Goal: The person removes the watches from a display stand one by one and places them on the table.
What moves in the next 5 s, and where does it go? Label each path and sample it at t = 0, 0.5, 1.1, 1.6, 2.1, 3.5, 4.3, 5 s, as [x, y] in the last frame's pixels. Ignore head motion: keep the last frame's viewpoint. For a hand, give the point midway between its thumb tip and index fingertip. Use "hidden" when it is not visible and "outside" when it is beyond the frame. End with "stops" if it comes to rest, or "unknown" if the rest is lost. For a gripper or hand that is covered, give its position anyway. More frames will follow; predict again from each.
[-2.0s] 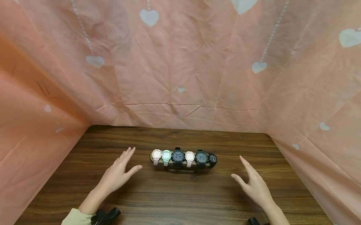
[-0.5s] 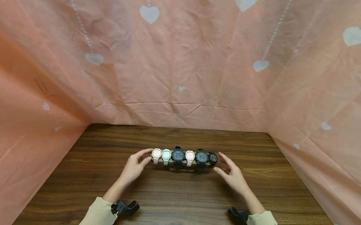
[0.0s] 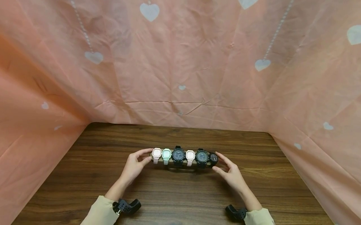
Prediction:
small black square-faced watch: [214, 159] [214, 159] [214, 158] [214, 158] [216, 158] [221, 167] [213, 174] [202, 180]
right hand: [218, 160] [216, 158] [213, 157] [213, 157] [215, 158] [221, 167] [214, 174] [204, 180]

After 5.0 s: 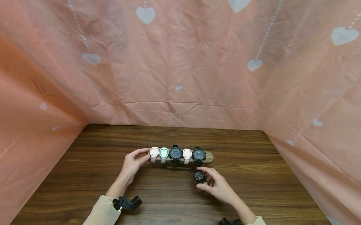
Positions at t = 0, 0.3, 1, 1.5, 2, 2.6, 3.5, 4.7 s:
small black square-faced watch: [199, 177] [196, 179] [192, 182] [191, 184] [191, 185] stops
right hand: [201, 177] [197, 178] [193, 182] [191, 184] [191, 185] [199, 178] [210, 172] [218, 162]

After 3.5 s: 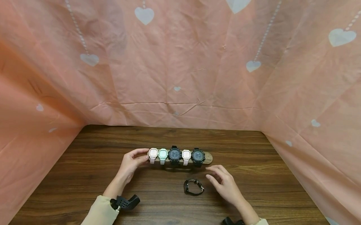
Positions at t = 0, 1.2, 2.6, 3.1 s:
right hand: [210, 173] [218, 163] [203, 158] [200, 156]

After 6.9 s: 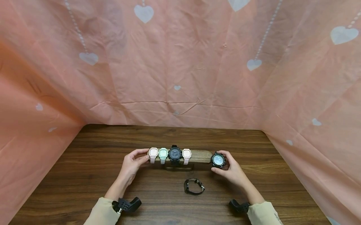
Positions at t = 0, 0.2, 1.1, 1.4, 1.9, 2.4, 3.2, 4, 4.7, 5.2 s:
large black round sports watch: [219, 161] [220, 162] [222, 169] [223, 171] [223, 176] [222, 182] [218, 187] stops
right hand: [218, 161] [219, 162] [223, 169] [223, 170] [223, 176] [221, 181] [215, 187] [219, 182] [219, 170] [215, 164]

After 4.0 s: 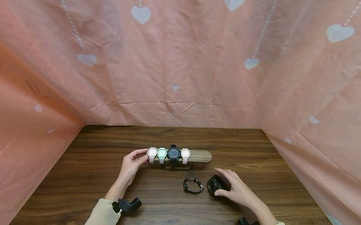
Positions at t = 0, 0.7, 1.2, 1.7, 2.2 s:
right hand: [218, 181] [218, 169] [214, 164] [208, 159] [198, 155]

